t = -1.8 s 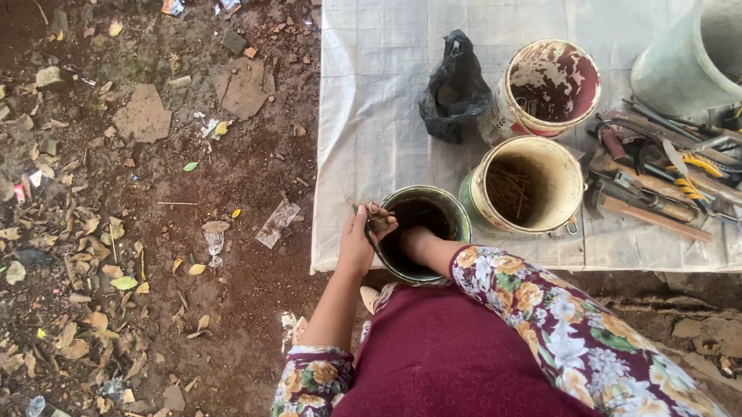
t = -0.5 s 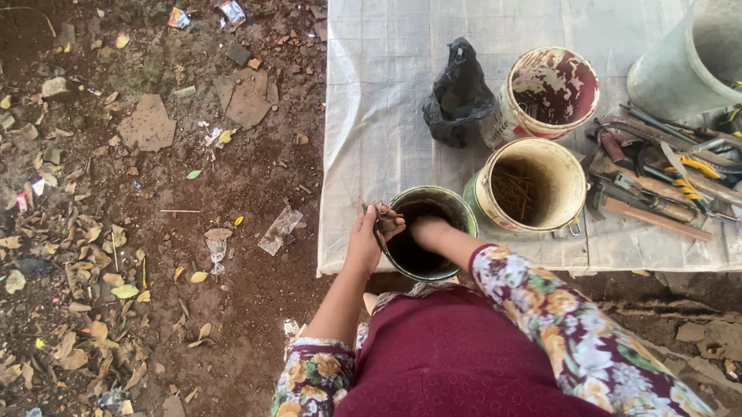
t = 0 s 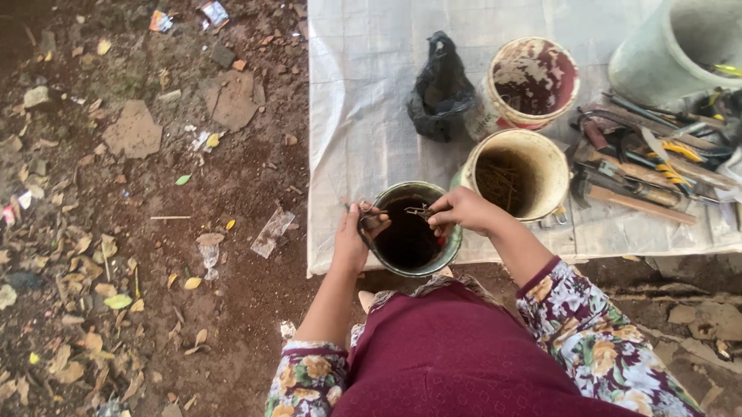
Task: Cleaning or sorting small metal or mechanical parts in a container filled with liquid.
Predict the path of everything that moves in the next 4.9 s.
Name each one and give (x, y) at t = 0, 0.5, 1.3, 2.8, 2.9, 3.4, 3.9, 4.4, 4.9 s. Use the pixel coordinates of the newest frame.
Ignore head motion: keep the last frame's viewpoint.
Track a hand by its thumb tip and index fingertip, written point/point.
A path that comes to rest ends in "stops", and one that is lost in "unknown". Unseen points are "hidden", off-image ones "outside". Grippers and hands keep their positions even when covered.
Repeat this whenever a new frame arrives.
right hand: (432, 223)/(429, 223) (498, 179)/(491, 179) (466, 174)/(463, 166) (405, 234)/(406, 232) (404, 231)/(405, 230) (401, 228)/(402, 228) (400, 228)/(401, 228) (402, 232)/(402, 232) (422, 218)/(422, 218)

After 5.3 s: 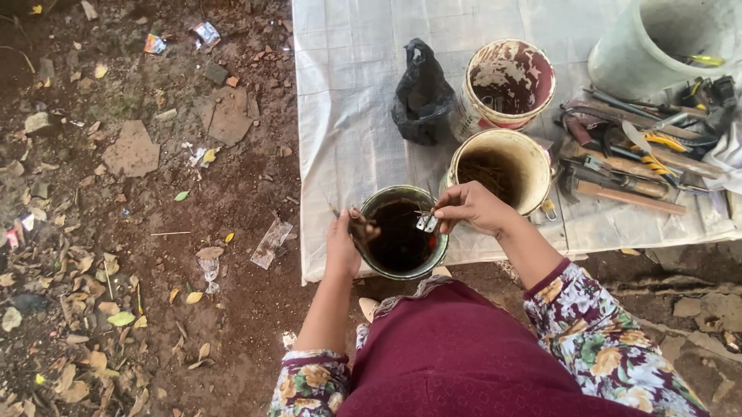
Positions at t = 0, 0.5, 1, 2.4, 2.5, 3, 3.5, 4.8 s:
bunch of rusty metal bits and dark rods: (357, 225) (380, 226) (383, 225) (380, 232) (382, 231) (378, 227) (381, 225) (478, 214)
small silver hinge: (427, 222) (410, 224) (410, 225) (388, 211) (390, 210) (393, 209) (395, 209) hidden
left hand: (346, 211)/(356, 216) (392, 221)/(397, 223) (398, 223)/(399, 227) (378, 212)/(384, 222) (380, 212)/(384, 221) (381, 210)/(385, 219) (384, 211)/(389, 221) (479, 206)/(482, 215)
right hand: (438, 213)/(436, 213) (422, 220)/(417, 215) (424, 220)/(422, 215) (457, 181)/(458, 178) (426, 199)/(429, 194) (399, 223)/(401, 219) (405, 226)/(408, 217) (547, 189)/(542, 183)

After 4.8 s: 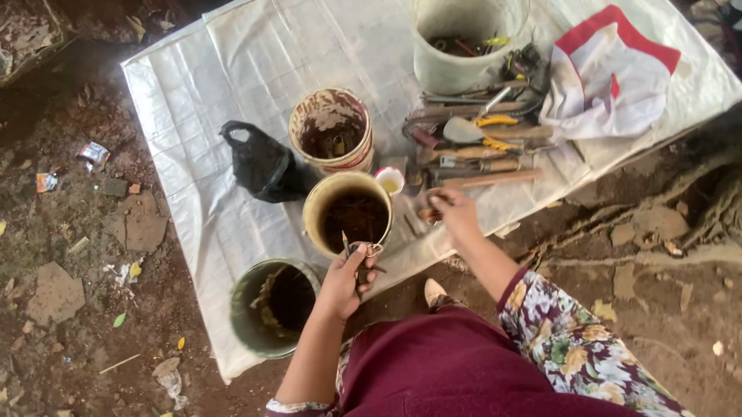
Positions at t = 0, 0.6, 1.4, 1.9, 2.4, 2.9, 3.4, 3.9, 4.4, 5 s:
bunch of rusty metal bits and dark rods: (363, 255) (362, 255) (299, 259) (286, 279) (283, 287) (273, 293) stops
bunch of rusty nails: hidden hidden hidden hidden hidden hidden hidden hidden (310, 269) (353, 220)
left hand: (362, 247)/(367, 253) (355, 241)/(362, 246) (301, 249)/(308, 251) (290, 269)/(298, 272) (283, 277)/(292, 281) (273, 285)/(282, 290) (272, 284)/(282, 289) (275, 283)/(284, 288) (273, 281)/(281, 284) (266, 283)/(274, 285)
right hand: (431, 198)/(427, 193) (472, 157)/(471, 151) (360, 229)/(350, 226) (331, 252)/(334, 250) (334, 257)/(337, 253) (335, 264)/(337, 262) (337, 265)/(339, 263) (324, 263)/(328, 263) (319, 273)/(317, 266) (354, 225)/(351, 222)

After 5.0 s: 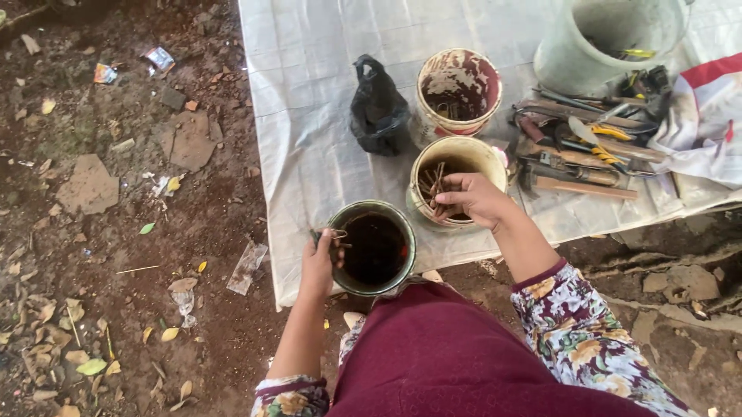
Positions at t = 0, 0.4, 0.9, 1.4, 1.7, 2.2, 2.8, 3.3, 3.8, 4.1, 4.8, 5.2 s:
bunch of rusty nails: (437, 192) (454, 175) (450, 183) hidden hidden hidden hidden hidden hidden hidden hidden hidden
right hand: (439, 197)/(433, 193) (455, 175)/(455, 167) (462, 186)/(457, 181) (384, 221)/(379, 215) (362, 241)/(356, 239) (366, 267)/(363, 267) (364, 269)/(361, 269) (364, 271)/(361, 271) (362, 269)/(361, 269) (360, 252)/(357, 254) (377, 235)/(373, 226) (386, 222)/(383, 214)

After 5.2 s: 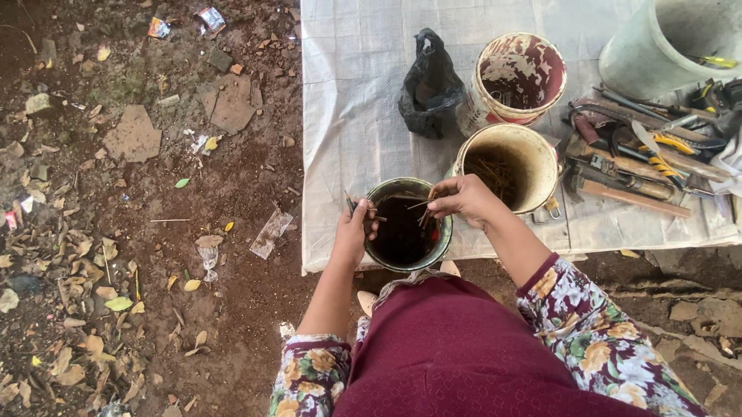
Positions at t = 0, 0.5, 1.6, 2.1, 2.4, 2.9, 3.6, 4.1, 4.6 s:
bunch of rusty nails: (425, 212) (453, 187) hidden hidden hidden hidden hidden hidden hidden
right hand: (433, 205)/(431, 198) (462, 177)/(463, 169) (476, 172)/(469, 164) (391, 227)/(388, 223) (388, 231)/(385, 227) (393, 235)/(389, 232) (396, 241)/(393, 238) (400, 240)/(397, 237) (406, 233)/(403, 228)

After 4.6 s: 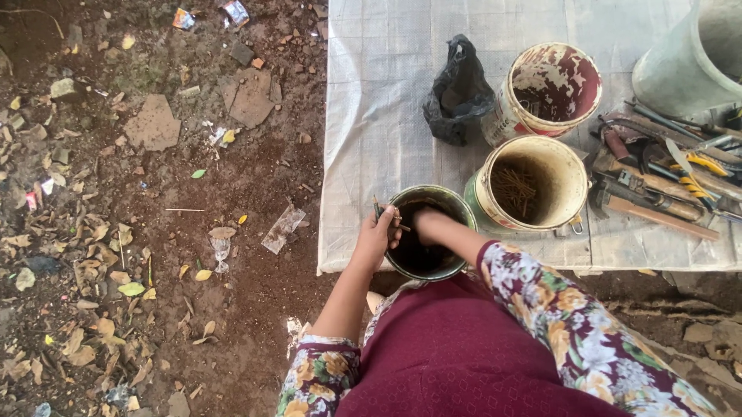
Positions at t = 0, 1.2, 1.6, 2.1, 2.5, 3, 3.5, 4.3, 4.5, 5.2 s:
bunch of rusty metal bits and dark rods: (386, 218) (398, 216) (407, 218) (410, 223) (411, 223) (408, 218) (400, 212) (397, 210) (397, 206) (406, 210)
bunch of rusty nails: hidden (436, 214) (438, 213) (433, 213) (433, 210) (441, 209) (441, 207) (490, 190) (502, 175) hidden
left hand: (391, 208)/(395, 216) (405, 209)/(409, 217) (425, 221)/(422, 224) (430, 230)/(424, 229) (430, 229)/(426, 228) (423, 223)/(419, 230) (405, 209)/(406, 213) (401, 210)/(399, 216) (401, 207)/(399, 212) (408, 210)/(404, 217)
right hand: (426, 237)/(423, 232) (453, 208)/(446, 199) (453, 205)/(446, 197) (445, 207)/(440, 198) (447, 205)/(442, 196) (450, 201)/(446, 197) (455, 202)/(451, 200) (504, 185)/(499, 181) (520, 175)/(516, 170) (430, 212)/(420, 195)

